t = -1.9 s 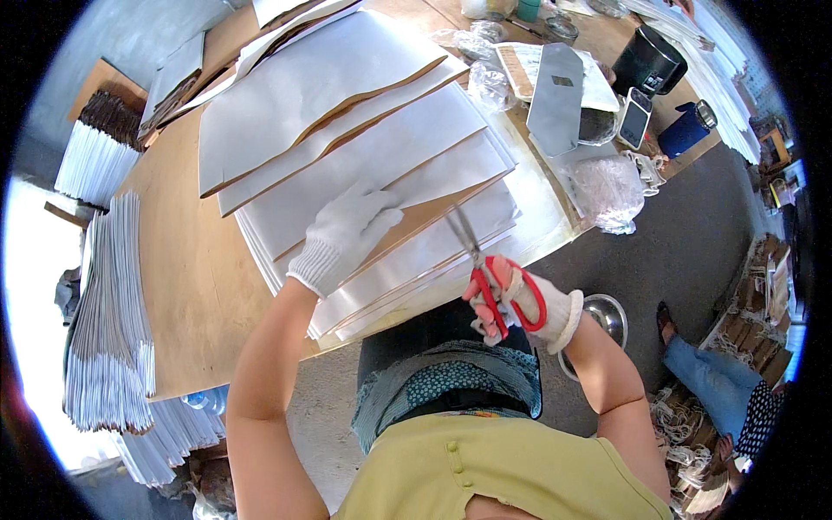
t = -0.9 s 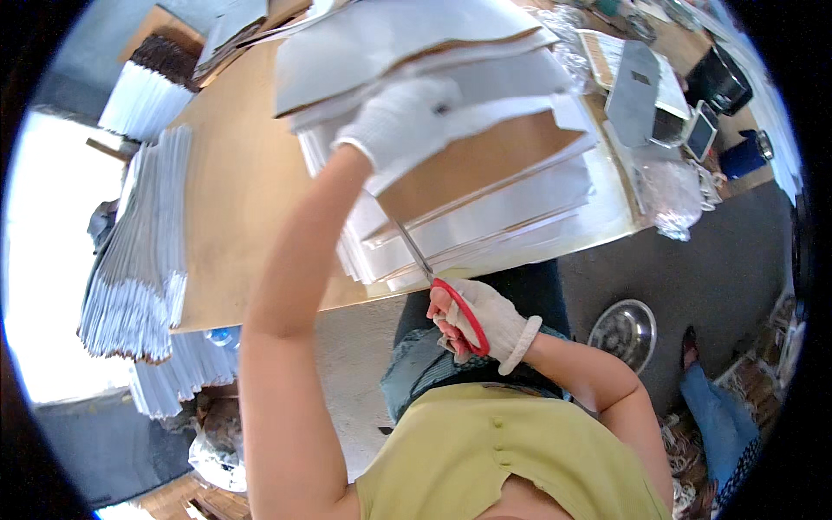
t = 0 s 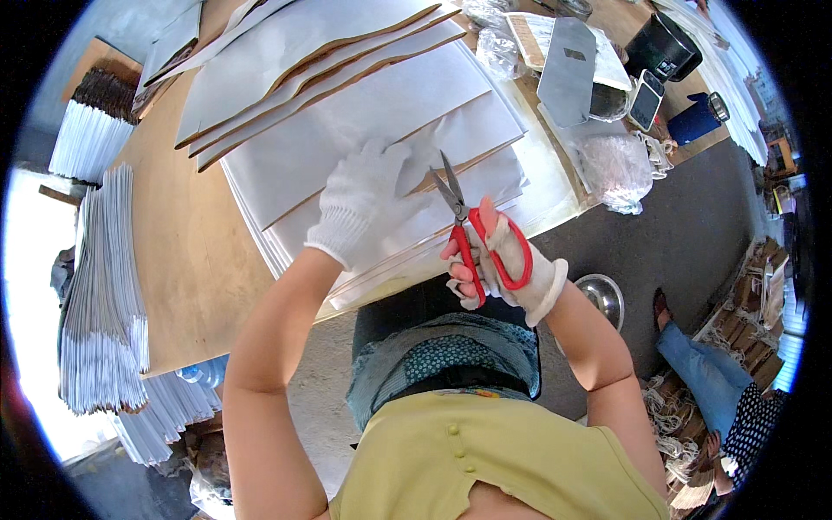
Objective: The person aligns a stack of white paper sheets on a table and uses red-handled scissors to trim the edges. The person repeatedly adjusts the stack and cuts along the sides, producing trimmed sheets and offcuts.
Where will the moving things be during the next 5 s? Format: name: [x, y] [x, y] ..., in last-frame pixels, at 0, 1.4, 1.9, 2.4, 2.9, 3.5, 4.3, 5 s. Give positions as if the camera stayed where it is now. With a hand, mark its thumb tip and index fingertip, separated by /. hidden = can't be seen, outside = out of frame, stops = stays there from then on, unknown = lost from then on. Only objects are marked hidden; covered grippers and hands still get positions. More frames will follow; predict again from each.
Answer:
red-handled scissors: [468, 226] [388, 333] [445, 232] [442, 210] [458, 193] [448, 232] [361, 298] [377, 310]
white paper sheet with brown edge: [435, 146] [243, 48] [281, 19] [281, 19] [281, 19] [281, 19] [281, 19] hidden
white paper sheet with brown edge: hidden [333, 127] [342, 114] [357, 109] [362, 103] [357, 104] [328, 103] outside
left hand: [415, 192]/[404, 158] outside [384, 192]/[375, 165] [404, 195]/[390, 151] [405, 191]/[389, 156] [387, 181]/[379, 159] [379, 165]/[382, 155] outside
right hand: [501, 198]/[449, 257] [386, 341]/[393, 355] [478, 199]/[419, 254] [472, 185]/[420, 242] [488, 177]/[431, 228] [470, 219]/[431, 265] [357, 312]/[362, 328] [378, 324]/[377, 335]

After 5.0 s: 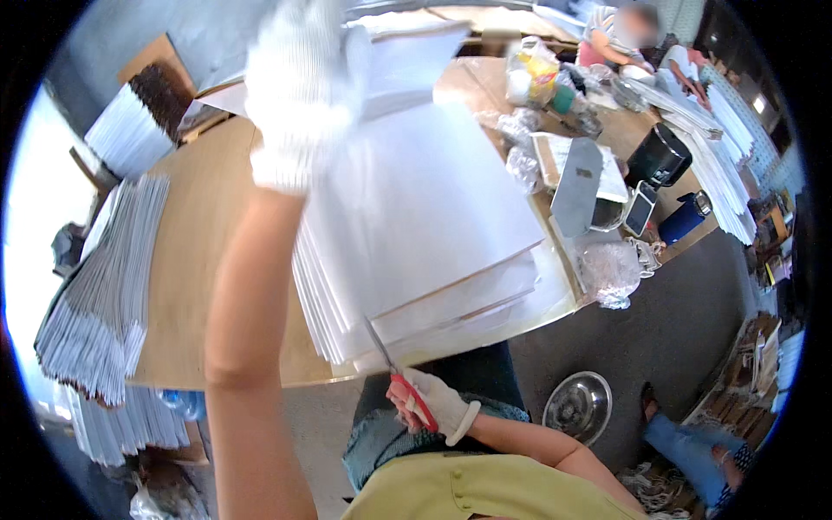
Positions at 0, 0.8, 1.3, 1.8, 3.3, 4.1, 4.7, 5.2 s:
red-handled scissors: [397, 376] hidden hidden hidden hidden [488, 329] [479, 326] [495, 318]
white paper sheet with brown edge: [377, 71] [339, 99] stops
left hand: [348, 26]/[344, 8] [649, 500]/[642, 508] [627, 484]/[620, 478] [634, 477]/[617, 473] [548, 409]/[554, 416] [425, 264]/[437, 240] [433, 268]/[432, 249] [431, 269]/[428, 251]
right hand: [396, 388]/[393, 398] [377, 378]/[372, 385] [368, 380]/[367, 382] [357, 394]/[359, 386] [352, 417]/[348, 406] [490, 339]/[476, 348] [489, 319]/[466, 350] [503, 316]/[482, 339]

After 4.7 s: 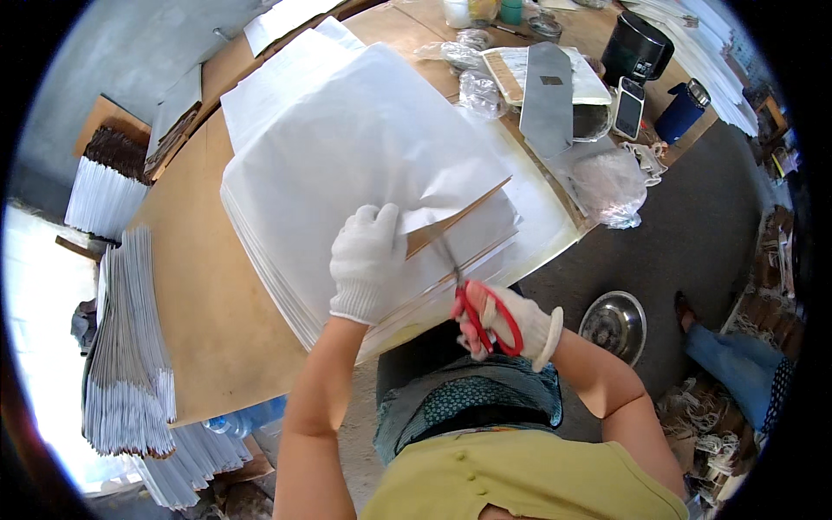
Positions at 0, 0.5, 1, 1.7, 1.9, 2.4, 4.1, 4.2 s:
red-handled scissors: [464, 289] [485, 273] [384, 335] [465, 278] [466, 286] [465, 277] [471, 266] [473, 264]
white paper sheet with brown edge: [364, 169] [358, 165] [343, 163] stops
white paper sheet with brown edge: hidden hidden hidden [443, 206] [443, 207] [444, 201] [230, 83] [230, 83]
left hand: [401, 232]/[396, 213] [397, 237]/[391, 216] [398, 233]/[395, 218] [421, 247]/[411, 222] [418, 242]/[407, 221] [415, 237]/[403, 225] [430, 208]/[430, 178] [438, 220]/[438, 192]
right hand: [472, 280]/[456, 317] [492, 269]/[477, 297] [379, 353]/[390, 361] [488, 249]/[450, 308] [480, 273]/[456, 316] [478, 265]/[453, 313] [482, 259]/[452, 300] [488, 252]/[456, 296]

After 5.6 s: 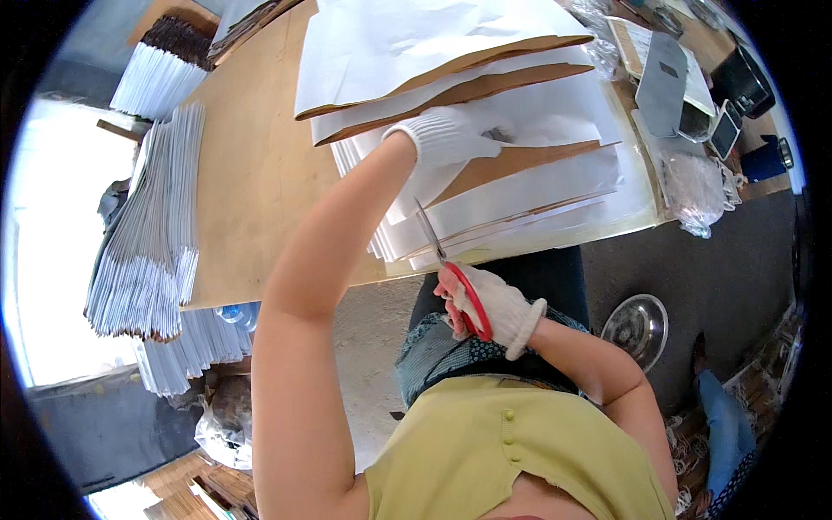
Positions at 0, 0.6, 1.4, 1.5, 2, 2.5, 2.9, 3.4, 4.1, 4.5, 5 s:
red-handled scissors: [449, 266] [518, 246] [571, 204] [568, 208] [598, 206] [501, 251] [458, 259] [557, 209] [562, 233] [457, 264] [562, 221]
white paper sheet with brown edge: [514, 120] [371, 12] outside outside outside hidden hidden hidden hidden hidden hidden
white paper sheet with brown edge: hidden [461, 115] [465, 69] [467, 69] [469, 79] [457, 71] [457, 63] [452, 61] [452, 61] [448, 60] [447, 47]
white paper sheet with brown edge: hidden hidden hidden hidden hidden hidden hidden [535, 139] [537, 141] [519, 138] [531, 111]
left hand: [495, 152]/[499, 132] outside [538, 169]/[526, 125] [533, 171]/[518, 132] [503, 147]/[503, 133] [490, 142]/[502, 128] [483, 124]/[487, 115] [500, 163]/[501, 134] [497, 163]/[499, 141] [492, 146]/[492, 135] [490, 151]/[494, 140]
right hand: [445, 285]/[444, 296] [525, 247]/[502, 264] [601, 195]/[545, 232] [603, 190]/[540, 233] [608, 194]/[581, 227] [508, 254]/[488, 274] [461, 265]/[461, 288] [592, 186]/[531, 235] [563, 238]/[545, 257] [448, 278]/[457, 295] [598, 203]/[536, 246]

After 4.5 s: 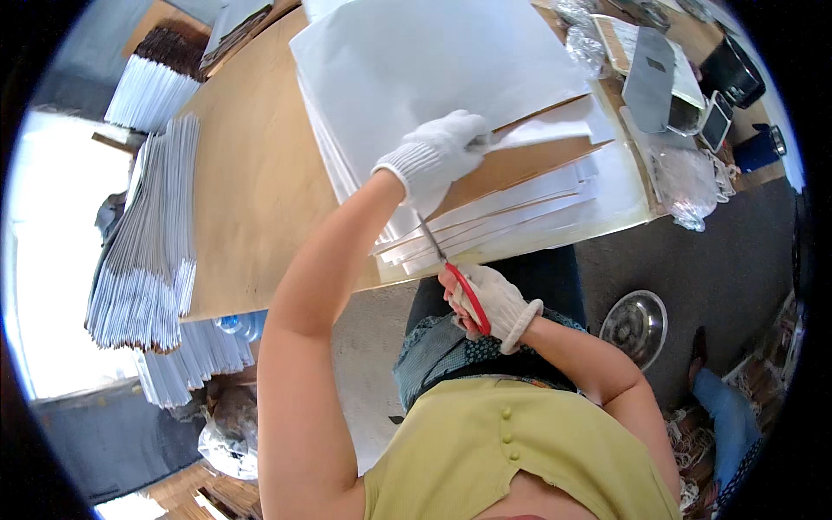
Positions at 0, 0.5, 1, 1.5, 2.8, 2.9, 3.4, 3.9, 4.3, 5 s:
red-handled scissors: [449, 268] [552, 223] [549, 215] [596, 200] [486, 262] [516, 243] [550, 201] [551, 201] [545, 220] [589, 195]
white paper sheet with brown edge: [507, 140] [518, 113] [518, 113] [518, 113] hidden hidden hidden hidden hidden hidden
white paper sheet with brown edge: hidden [525, 162] [543, 152] [540, 155] outside outside outside hidden hidden hidden
white paper sheet with brown edge: hidden hidden hidden hidden [453, 91] [453, 91] [420, 49] hidden hidden hidden
white paper sheet with brown edge: hidden hidden hidden hidden [488, 202] [488, 202] [447, 147] outside stops
left hand: [481, 149]/[481, 138] [479, 155]/[483, 144] [510, 185]/[502, 160] [495, 172]/[492, 159] outside [457, 81]/[445, 31] [513, 174]/[512, 150] [472, 64]/[467, 17] [505, 183]/[500, 154] [487, 168]/[492, 151]
right hand: [440, 282]/[450, 299] [587, 202]/[526, 248] [580, 193]/[528, 242] [599, 199]/[583, 228] [487, 277]/[473, 290] [516, 253]/[493, 267] [548, 203]/[533, 225] [546, 200]/[536, 224] [573, 207]/[524, 246] [592, 196]/[577, 222]

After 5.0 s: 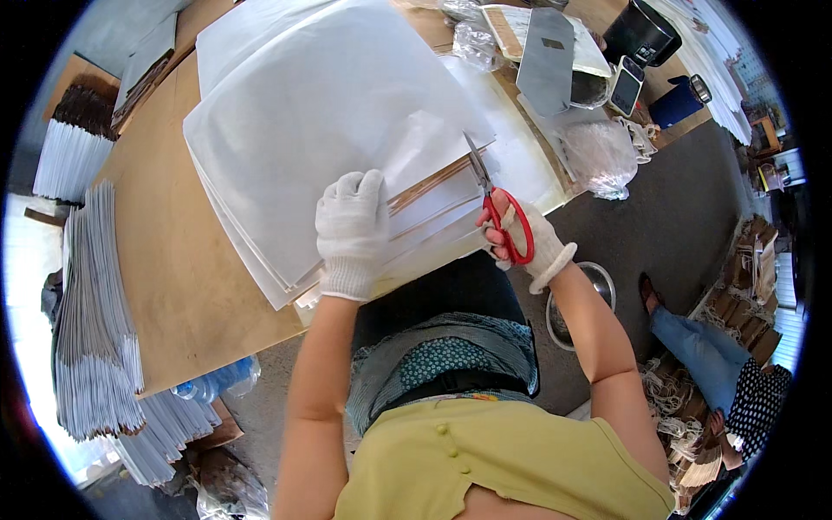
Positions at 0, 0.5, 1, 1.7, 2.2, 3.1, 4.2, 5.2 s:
red-handled scissors: [491, 195] [356, 300] [411, 260] [493, 196] [359, 298] [442, 243] [403, 275] [402, 280]
white paper sheet with brown edge: [331, 130] [315, 123] [319, 93] [323, 114] [310, 118] [313, 109] [242, 79] [302, 112]
white paper sheet with brown edge: hidden hidden [369, 198] [415, 165] [392, 170] [403, 143] [340, 80] [385, 136]
white paper sheet with brown edge: hidden hidden hidden hidden hidden [417, 163] [368, 116] [394, 150]
white paper sheet with brown edge: hidden hidden hidden hidden hidden hidden [381, 189] [395, 174]
left hand: [378, 193]/[380, 175] [371, 186]/[380, 172] [332, 144]/[339, 137] [375, 191]/[374, 176] [373, 191]/[377, 170] [380, 192]/[375, 176] [330, 142]/[333, 133] [367, 203]/[370, 184]
right hand: [494, 197]/[483, 225] [357, 315]/[361, 331] [421, 256]/[403, 295] [501, 187]/[481, 226] [357, 319]/[366, 327] [467, 221]/[437, 269] [412, 270]/[399, 308] [404, 283]/[400, 305]

